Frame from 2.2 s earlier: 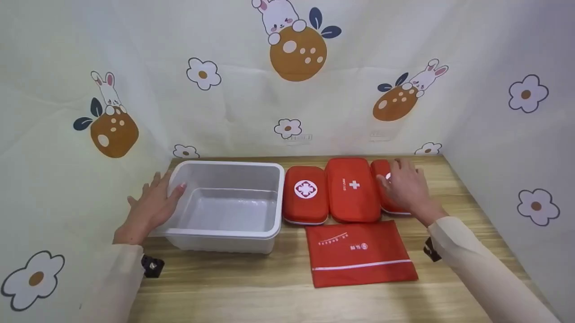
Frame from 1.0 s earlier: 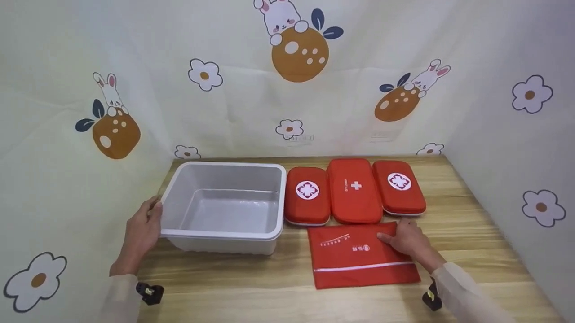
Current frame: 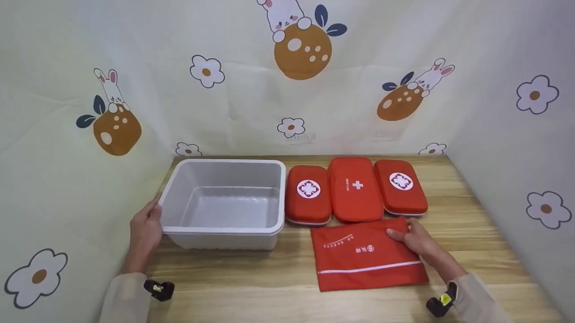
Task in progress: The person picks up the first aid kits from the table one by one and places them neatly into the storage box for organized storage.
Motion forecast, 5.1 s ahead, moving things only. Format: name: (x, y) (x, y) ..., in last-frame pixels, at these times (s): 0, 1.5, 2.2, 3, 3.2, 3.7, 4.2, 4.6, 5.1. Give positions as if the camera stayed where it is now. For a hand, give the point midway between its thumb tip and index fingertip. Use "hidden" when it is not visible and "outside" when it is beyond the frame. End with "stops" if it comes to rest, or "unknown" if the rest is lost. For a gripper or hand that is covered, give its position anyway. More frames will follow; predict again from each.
flat red zip pouch with white stripe: (367, 255) (330, 191) (280, 183) (242, 189) (241, 193) (231, 194) (228, 196) (231, 199) (234, 207)
right hand: (389, 230) (364, 170) (313, 167) (273, 172) (264, 175) (250, 178) (247, 183) (251, 196) (259, 190)

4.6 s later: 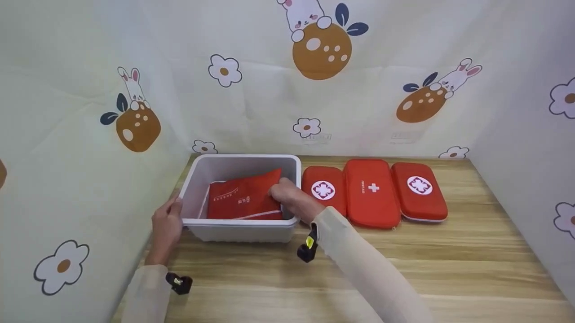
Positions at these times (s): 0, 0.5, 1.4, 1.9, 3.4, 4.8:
right hand: (265, 196) (273, 190) (315, 185) (331, 205) (320, 222) (346, 195)

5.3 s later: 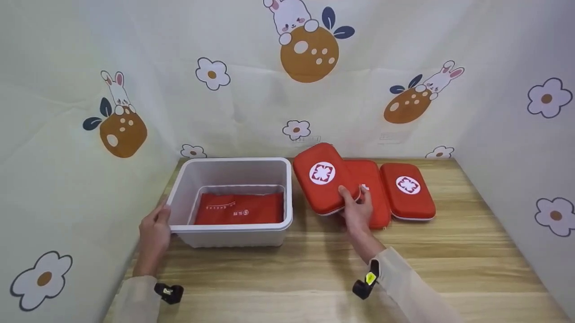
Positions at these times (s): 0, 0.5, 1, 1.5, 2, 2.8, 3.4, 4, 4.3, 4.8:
small red hard case with round white emblem: (325, 178) (326, 162) (309, 157) (281, 161) (257, 173) (236, 191) (232, 198) (230, 203) (233, 205) (234, 207)
right hand: (347, 187) (351, 172) (334, 161) (309, 160) (287, 165) (260, 176) (253, 183) (249, 192) (255, 200) (258, 199)

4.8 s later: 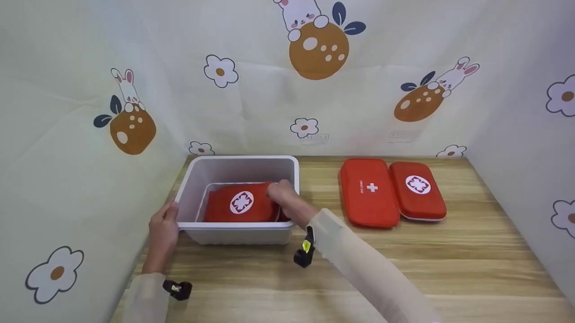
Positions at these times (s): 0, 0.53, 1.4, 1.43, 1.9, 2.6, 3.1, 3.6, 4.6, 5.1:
right hand: (265, 197) (279, 175) (331, 182) (334, 183) (369, 200) (382, 219) (383, 223) (381, 225) (376, 216) (386, 209)

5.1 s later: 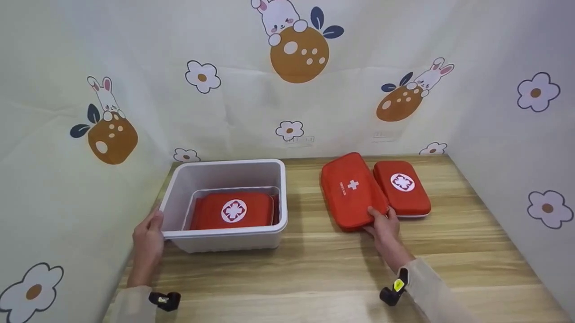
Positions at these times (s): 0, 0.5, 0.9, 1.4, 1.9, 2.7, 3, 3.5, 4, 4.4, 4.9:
large red first aid bag with white cross: (352, 190) (353, 190) (351, 190) (349, 187) (342, 183) (332, 168) (324, 165) (300, 166) (277, 170) (258, 173) (243, 184)
right hand: (372, 208) (373, 207) (373, 205) (371, 202) (366, 197) (361, 180) (355, 174) (331, 173) (308, 173) (288, 171) (272, 178)

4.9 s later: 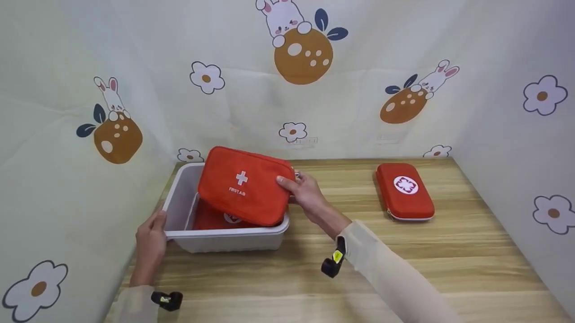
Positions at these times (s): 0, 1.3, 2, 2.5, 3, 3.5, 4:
large red first aid bag with white cross: (245, 185) (226, 199) (231, 203) stops
right hand: (274, 179) (263, 185) (275, 186) (310, 186) (338, 194) (373, 196) (396, 195)

